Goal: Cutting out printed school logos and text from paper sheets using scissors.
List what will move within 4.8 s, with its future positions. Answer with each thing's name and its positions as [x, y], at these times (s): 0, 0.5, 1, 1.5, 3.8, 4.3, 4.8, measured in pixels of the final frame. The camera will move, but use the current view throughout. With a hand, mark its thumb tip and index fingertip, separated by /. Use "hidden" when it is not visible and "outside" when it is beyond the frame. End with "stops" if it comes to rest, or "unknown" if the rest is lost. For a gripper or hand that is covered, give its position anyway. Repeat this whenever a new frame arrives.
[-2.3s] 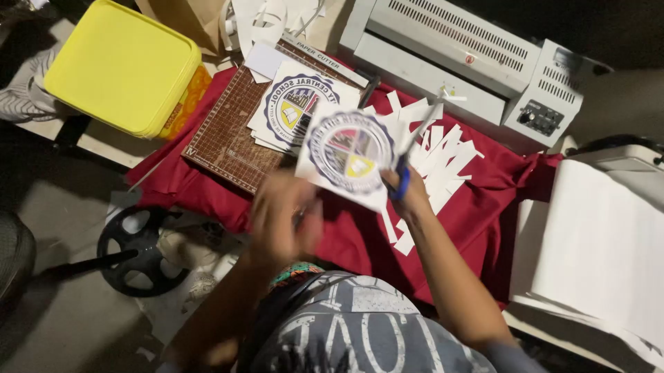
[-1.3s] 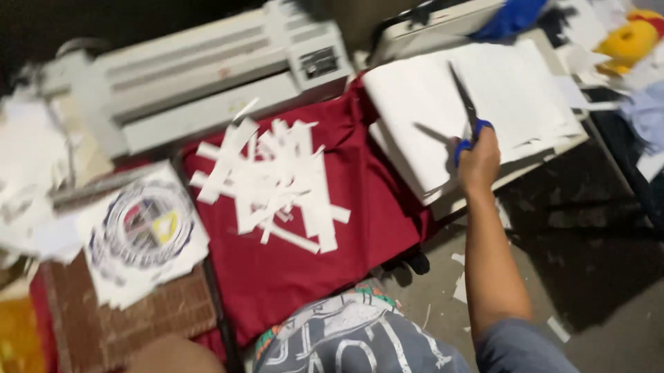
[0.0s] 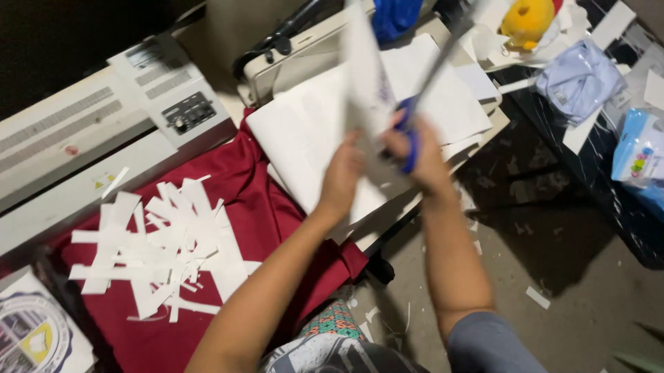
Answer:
blue-handled scissors: [420, 98] [210, 228] [356, 178] [333, 152] hidden [486, 137] [446, 135]
long sheet of repeated school-name text: [368, 119] [244, 158] [232, 197] [227, 190] [285, 182] [280, 181] [295, 162]
left hand: [361, 156]/[360, 139] [158, 233]/[161, 219] [99, 299]/[100, 284] [81, 281]/[78, 259] [25, 346]/[28, 343] [42, 350]/[48, 343] [29, 359]/[20, 341]
right hand: [384, 136]/[393, 126] [208, 264]/[215, 248] [335, 196]/[344, 190] [354, 164]/[351, 153] unknown

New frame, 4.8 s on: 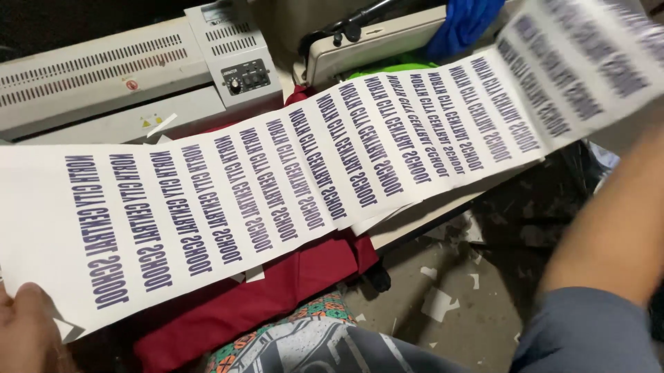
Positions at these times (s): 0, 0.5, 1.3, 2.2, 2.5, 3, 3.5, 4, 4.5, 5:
blue-handled scissors: [478, 169] [433, 156] [214, 274] [207, 311] [152, 357] [142, 371] [141, 352] [133, 338] [134, 335] [144, 327]
long sheet of repeated school-name text: [327, 161] [309, 165] [273, 179] [225, 202] [215, 199] [218, 191] [217, 193] [223, 200] [224, 204] [226, 208]
left hand: [35, 288]/[30, 269] outside [44, 329]/[48, 315] [33, 303]/[15, 278] [15, 286]/outside [17, 283]/[25, 260] [31, 296]/[35, 272] [36, 306]/[40, 283] [36, 316]/[42, 292] [42, 312]/[36, 289]
right hand: [649, 100]/[629, 106] [422, 163]/[426, 152] [202, 299]/[207, 286] [219, 315]/[210, 341] [171, 347]/outside [158, 358]/outside [151, 343]/outside [144, 326]/[134, 369] [139, 332]/[139, 366] [137, 332]/[153, 355]

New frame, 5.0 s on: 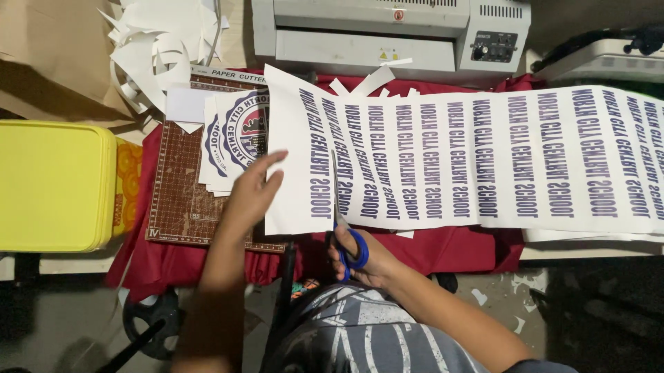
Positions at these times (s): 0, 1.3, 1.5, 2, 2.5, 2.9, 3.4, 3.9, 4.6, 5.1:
blue-handled scissors: [340, 223] [338, 193] [337, 192] [333, 173] [333, 164] [335, 153] [352, 115] [386, 146] [398, 160] [400, 179]
long sheet of repeated school-name text: [467, 159] [471, 163] [472, 164] [472, 165] [483, 169] [505, 175] stops
school-name text strip: hidden hidden hidden hidden [293, 176] [286, 185] [286, 251] [314, 210] [343, 125] [353, 140]
left hand: [284, 171]/[284, 149] [291, 177]/[290, 148] [289, 177]/[287, 148] [284, 180]/[283, 150] [281, 182]/[281, 152] [277, 187]/[282, 156] [310, 216]/[332, 205] [343, 183]/[345, 197] [345, 172]/[348, 168] [341, 169]/[337, 168]
right hand: [339, 225]/[334, 248] [341, 196]/[330, 219] [342, 191]/[329, 217] [334, 173]/[321, 199] [332, 162]/[315, 183] [337, 152]/[325, 173] [360, 161]/[350, 145] [391, 191]/[390, 174] [376, 173]/[385, 170] [380, 197]/[387, 197]

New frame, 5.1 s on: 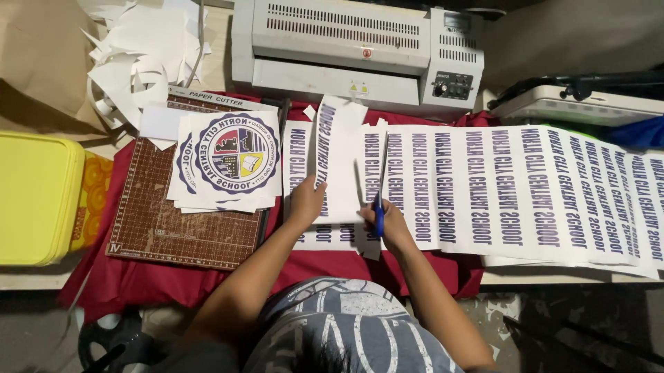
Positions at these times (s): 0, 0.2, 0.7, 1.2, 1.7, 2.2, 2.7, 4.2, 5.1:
blue-handled scissors: [380, 195] [385, 208] [335, 238] [336, 228] [337, 222] [340, 218] [349, 209] [360, 205] [354, 213]
school-name text strip: [337, 157] [332, 152] [310, 110] [317, 114] [323, 125] [325, 132] [336, 152] [348, 171] [340, 184]
left hand: [324, 184]/[320, 183] [317, 180]/[317, 179] [300, 132]/[305, 132] [309, 135]/[313, 135] [317, 141]/[317, 139] [329, 151]/[330, 145] [339, 166]/[338, 164] [346, 202]/[350, 201] [338, 141]/[339, 160]
right hand: [361, 211]/[368, 211] [369, 221]/[370, 226] [347, 268]/[326, 253] [339, 253]/[333, 254] [344, 247]/[331, 249] [336, 239]/[332, 243] [340, 231]/[336, 237] [357, 217]/[342, 227] [350, 232]/[336, 224]

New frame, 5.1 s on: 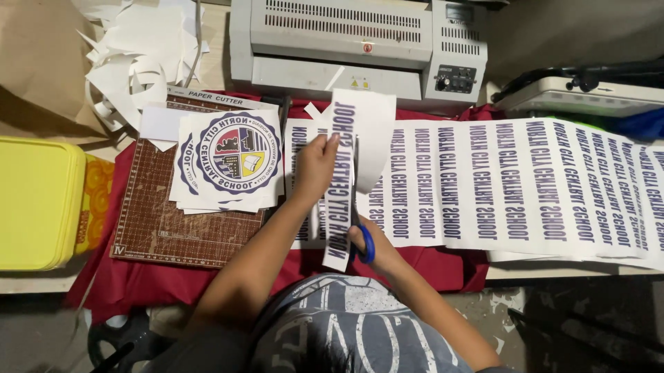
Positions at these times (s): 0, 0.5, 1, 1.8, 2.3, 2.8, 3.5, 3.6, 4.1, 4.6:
blue-handled scissors: [355, 209] [361, 202] [365, 197] [371, 176] [433, 126] [424, 135] [359, 210] [350, 205] [346, 201] [373, 167]
school-name text strip: [340, 181] [347, 191] [348, 199] [340, 191] [359, 179] [325, 184] [289, 165] [290, 164] [288, 163] [306, 176]
blank white paper offcut: hidden [382, 139] [385, 153] [356, 211] [348, 208] [341, 208] [339, 198] [336, 199] [338, 195] [341, 195]
left hand: [338, 137]/[339, 157] [347, 149]/[340, 170] [350, 160]/[343, 181] [340, 169]/[341, 182] [331, 219]/[340, 203] [308, 195]/[313, 189] [323, 154]/[322, 142] [324, 154]/[324, 143] [323, 155]/[325, 143] [345, 173]/[345, 166]
right hand: [350, 228]/[336, 221] [350, 219]/[340, 217] [357, 211]/[341, 209] [370, 188]/[356, 199] [403, 149]/[408, 138] [391, 154]/[391, 149] [365, 241]/[349, 228] [357, 241]/[343, 230] [349, 229]/[342, 228] [363, 189]/[353, 190]

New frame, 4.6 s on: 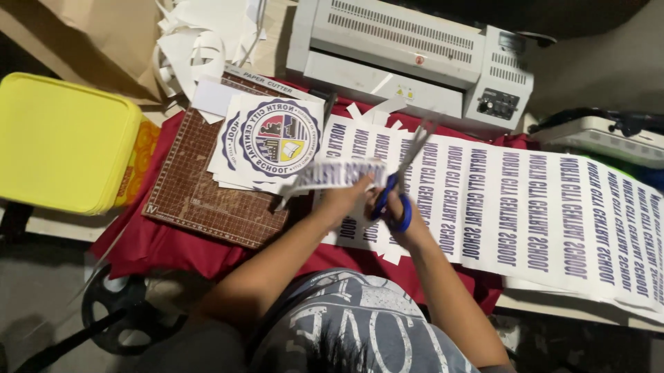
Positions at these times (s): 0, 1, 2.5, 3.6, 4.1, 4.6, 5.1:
blue-handled scissors: [399, 176] [417, 194] [411, 154] [419, 172] [362, 127] [326, 126] [423, 223]
school-name text strip: [332, 174] [264, 117] [254, 135] stops
blank white paper offcut: [361, 199] [366, 201] [363, 182] [197, 15] [226, 6] hidden hidden
left hand: [369, 178]/[369, 171] [265, 135]/[248, 114] [348, 167]/[364, 164] [178, 15]/[177, 9] [234, 38]/[219, 15] [243, 70]/[213, 36] [338, 221]/[334, 200]
right hand: [387, 195]/[375, 195] [391, 206]/[397, 207] [378, 178]/[389, 172] [392, 187]/[398, 189] [337, 145]/[343, 144] [309, 147]/[315, 145] [401, 233]/[405, 234]

